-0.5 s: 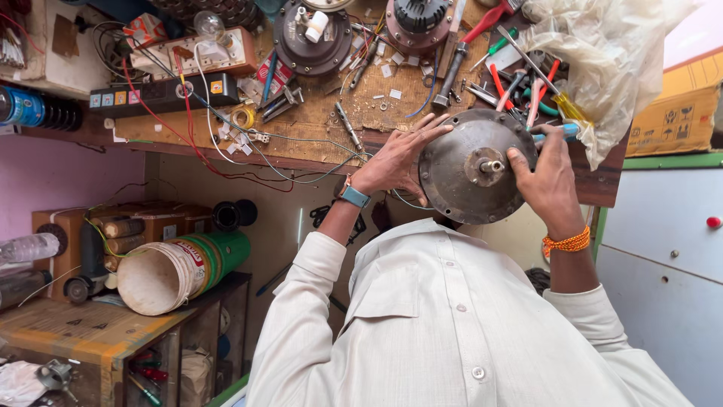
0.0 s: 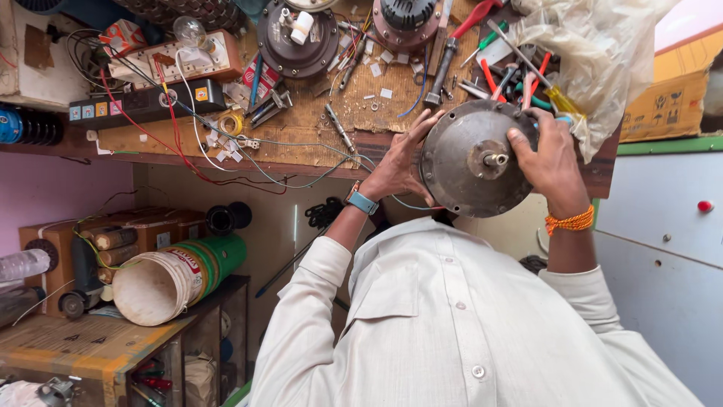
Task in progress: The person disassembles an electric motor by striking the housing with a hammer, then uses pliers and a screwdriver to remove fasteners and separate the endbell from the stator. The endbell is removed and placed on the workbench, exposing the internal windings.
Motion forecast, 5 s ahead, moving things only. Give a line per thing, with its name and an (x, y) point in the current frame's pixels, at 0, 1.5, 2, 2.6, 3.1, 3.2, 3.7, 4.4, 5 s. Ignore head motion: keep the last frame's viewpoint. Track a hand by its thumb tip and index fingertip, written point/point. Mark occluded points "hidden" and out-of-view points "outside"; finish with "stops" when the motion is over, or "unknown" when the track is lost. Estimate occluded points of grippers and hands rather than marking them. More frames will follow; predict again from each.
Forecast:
round dark metal motor endbell: (481, 159) hidden (593, 102) (598, 54) (591, 80) stops
motor housing with copper-wound stator: hidden (477, 161) (470, 162) (470, 163) (445, 173) (447, 173) (463, 165) (478, 160) (487, 158)
left hand: (433, 210)/(434, 121) (401, 144)/(399, 128) (471, 131)/(476, 108) (435, 154)/(408, 124) (407, 170)/(394, 162) (413, 168)/(400, 163) (428, 170)/(409, 155) (439, 154)/(416, 133) (459, 175)/(439, 154)

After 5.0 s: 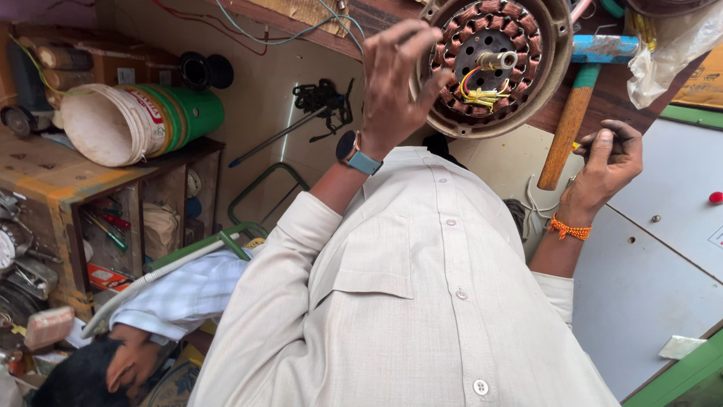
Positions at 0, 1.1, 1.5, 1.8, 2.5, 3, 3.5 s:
motor housing with copper-wound stator: (490, 59) (483, 53) (478, 48) (475, 47) (473, 44) (470, 38) (477, 40)
left hand: (450, 74)/(433, 35) (488, 107)/(488, 88) (490, 93)/(482, 80) (484, 93)/(476, 76) (484, 86)/(476, 66) (480, 89)/(474, 65) (401, 63)/(396, 52)
right hand: (605, 132)/(604, 126) (587, 214)/(588, 208) (591, 210)/(590, 204) (591, 205)/(590, 199) (592, 196)/(592, 190) (590, 197)/(592, 191) (598, 188)/(598, 182)

